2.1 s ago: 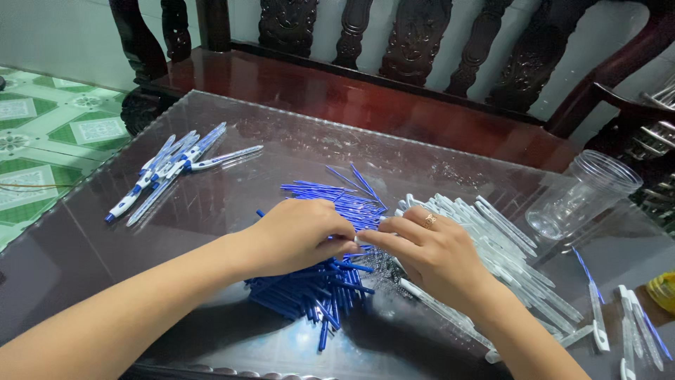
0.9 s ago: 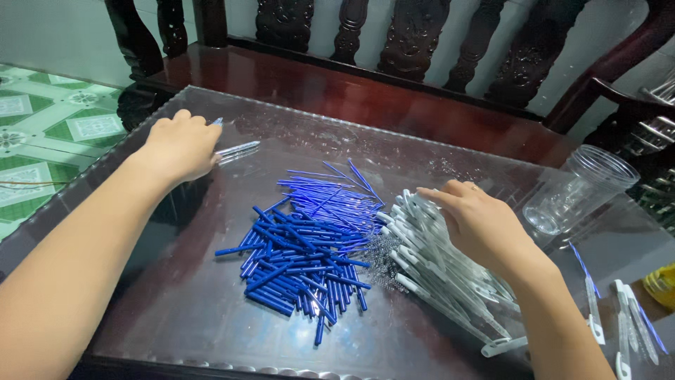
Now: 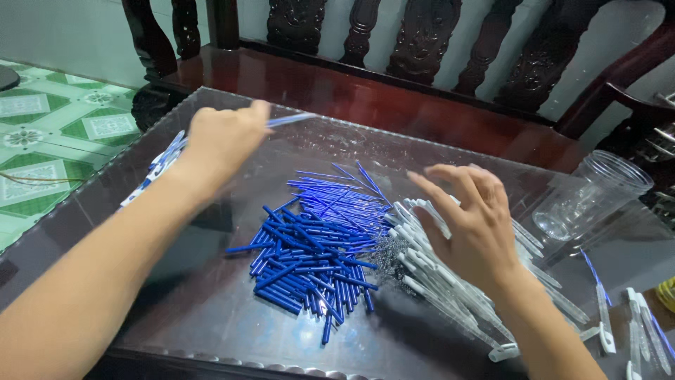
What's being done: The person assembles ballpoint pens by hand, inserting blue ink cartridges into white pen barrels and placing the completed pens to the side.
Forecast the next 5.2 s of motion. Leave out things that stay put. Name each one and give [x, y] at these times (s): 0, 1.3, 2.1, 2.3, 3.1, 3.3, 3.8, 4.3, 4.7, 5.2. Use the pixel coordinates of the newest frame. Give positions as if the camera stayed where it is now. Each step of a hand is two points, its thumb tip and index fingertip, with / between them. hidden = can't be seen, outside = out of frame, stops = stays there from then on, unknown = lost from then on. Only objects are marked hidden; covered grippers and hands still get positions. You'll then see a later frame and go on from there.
white and blue ballpoint pen: [276, 122] [368, 235] hidden hidden hidden hidden hidden hidden hidden hidden
white and blue ballpoint pen: hidden hidden hidden hidden hidden hidden hidden hidden [233, 151] [331, 143]
left hand: [259, 129]/[251, 122] [357, 241]/[329, 236] [313, 238]/[295, 230] [354, 240]/[337, 207] [317, 197]/[318, 198] [308, 174]/[307, 180] [258, 141]/[252, 141] [223, 158]/[213, 137] [217, 163]/[210, 151] [308, 146]/[305, 153]
right hand: [420, 211]/[412, 176] [379, 246]/[369, 221] [413, 227]/[376, 208] [399, 233]/[364, 209] [422, 237]/[387, 221] [430, 242]/[403, 222] [447, 242]/[424, 230] [458, 217]/[453, 194] [449, 190]/[453, 173] [404, 218]/[405, 172]

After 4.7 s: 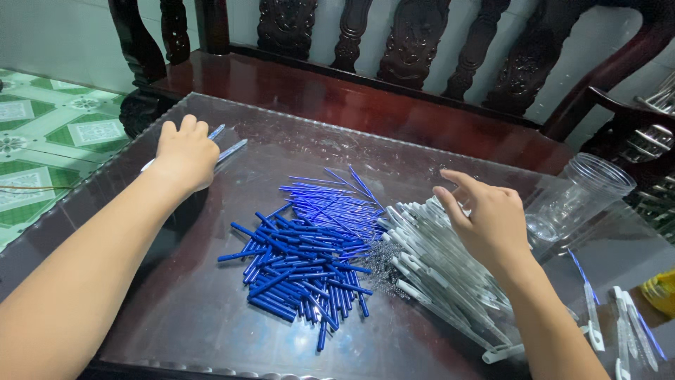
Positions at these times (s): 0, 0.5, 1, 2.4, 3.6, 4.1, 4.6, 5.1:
white and blue ballpoint pen: [224, 155] [321, 146] [374, 223] hidden hidden hidden hidden hidden
left hand: [207, 167]/[200, 156] [298, 149]/[295, 156] [334, 211]/[337, 203] [337, 232]/[320, 201] [273, 173]/[268, 168] [176, 156]/[145, 155] [158, 174]/[119, 185] [116, 143]/[122, 144]
right hand: [437, 192]/[441, 175] [394, 219]/[394, 174] [389, 225]/[387, 234] [400, 225]/[362, 207] [429, 251]/[406, 244] [448, 221]/[439, 208] [450, 208]/[439, 197] [439, 199]/[434, 180]

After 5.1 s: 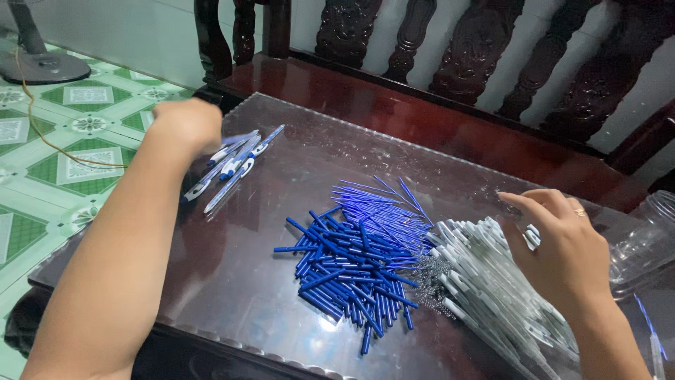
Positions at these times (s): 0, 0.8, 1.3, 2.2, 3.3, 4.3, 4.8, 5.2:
white and blue ballpoint pen: [224, 141] [426, 245] [429, 235] hidden hidden hidden hidden hidden
white and blue ballpoint pen: [230, 186] [230, 186] [230, 186] [230, 186] [230, 186] [242, 182] [249, 180] [427, 265]
left hand: [202, 134]/[205, 135] [426, 248]/[387, 237] [387, 231]/[350, 242] [411, 259]/[409, 263] [359, 192]/[347, 192] [236, 194]/[234, 171] [250, 196]/[234, 181] [386, 284]/[383, 278]
right hand: [505, 221]/[501, 200] [438, 259]/[423, 239] [466, 264]/[412, 233] [447, 258]/[410, 244] [488, 262]/[452, 258] [490, 235]/[487, 210] [442, 266]/[446, 265] [436, 273]/[424, 251]

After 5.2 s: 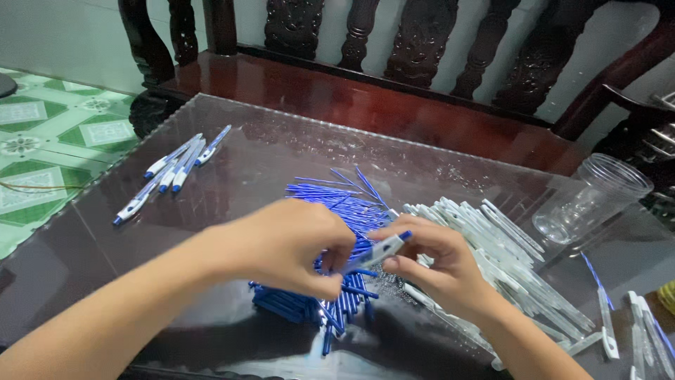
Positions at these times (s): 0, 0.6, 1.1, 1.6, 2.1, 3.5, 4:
left hand: [331, 281]/[330, 275] [374, 253]/[349, 250] [347, 224]/[317, 240] [347, 230]/[330, 206] [376, 224]/[361, 236] [200, 171]/[176, 161] [215, 157]/[207, 149]
right hand: [381, 262]/[368, 241] [393, 252]/[372, 265] [413, 235]/[377, 227] [400, 236]/[373, 223] [394, 249]/[368, 235] [455, 221]/[446, 205] [446, 218]/[441, 206]

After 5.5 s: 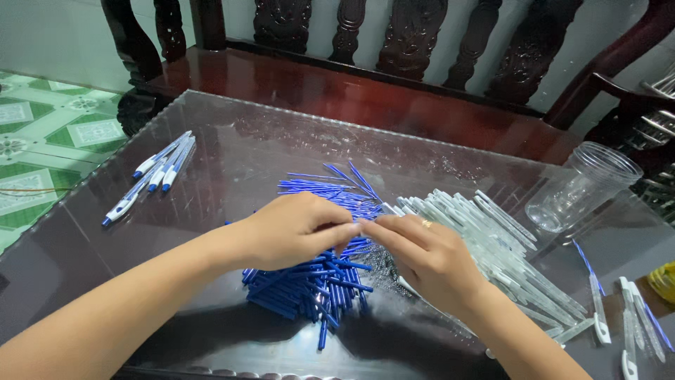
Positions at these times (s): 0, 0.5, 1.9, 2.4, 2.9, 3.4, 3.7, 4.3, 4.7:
white and blue ballpoint pen: [178, 164] [178, 164] hidden hidden [208, 156] [380, 226] [371, 231] hidden hidden
left hand: [357, 229]/[331, 252] [303, 220]/[284, 225] [188, 155]/[170, 142] [181, 165]/[151, 154] [209, 161]/[191, 163] [364, 229]/[367, 218] [360, 238]/[326, 235] [350, 211]/[318, 235] [315, 228]/[296, 232]
right hand: [393, 237]/[365, 227] [411, 219]/[382, 200] [455, 213]/[434, 188] [433, 203]/[430, 182] [413, 207]/[405, 189] [389, 235]/[377, 215] [380, 241]/[370, 220] [405, 226]/[366, 217] [410, 219]/[376, 205]

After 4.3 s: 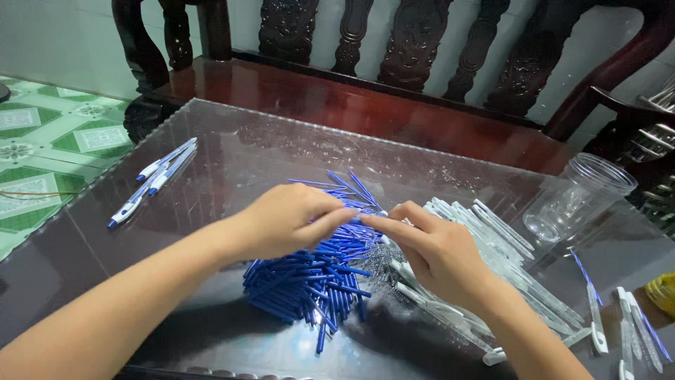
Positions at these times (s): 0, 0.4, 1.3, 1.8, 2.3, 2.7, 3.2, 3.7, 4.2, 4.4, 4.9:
white and blue ballpoint pen: [172, 170] [172, 170] [172, 170] [172, 170] [180, 162] [246, 171] [294, 193] [372, 229] [347, 226] hidden hidden
bunch of white and blue pens: [149, 183] [149, 183] [149, 183] [149, 183] [159, 175] [236, 176] [231, 183] [226, 191] stops
left hand: [351, 215]/[321, 238] [318, 231]/[299, 236] [299, 189]/[295, 190] [144, 158]/[150, 142] [188, 178]/[169, 164] [245, 182]/[239, 174] [292, 185]/[295, 183] [350, 237]/[345, 221] [342, 232]/[312, 239] [305, 205]/[296, 229] [303, 229]/[291, 234]
right hand: [405, 231]/[367, 220] [409, 224]/[376, 210] [414, 244]/[403, 241] [458, 224]/[430, 188] [442, 222]/[430, 195] [430, 213]/[422, 185] [387, 222]/[400, 173] [379, 241]/[363, 217] [377, 242]/[349, 222] [396, 228]/[365, 204] [406, 221]/[381, 202]

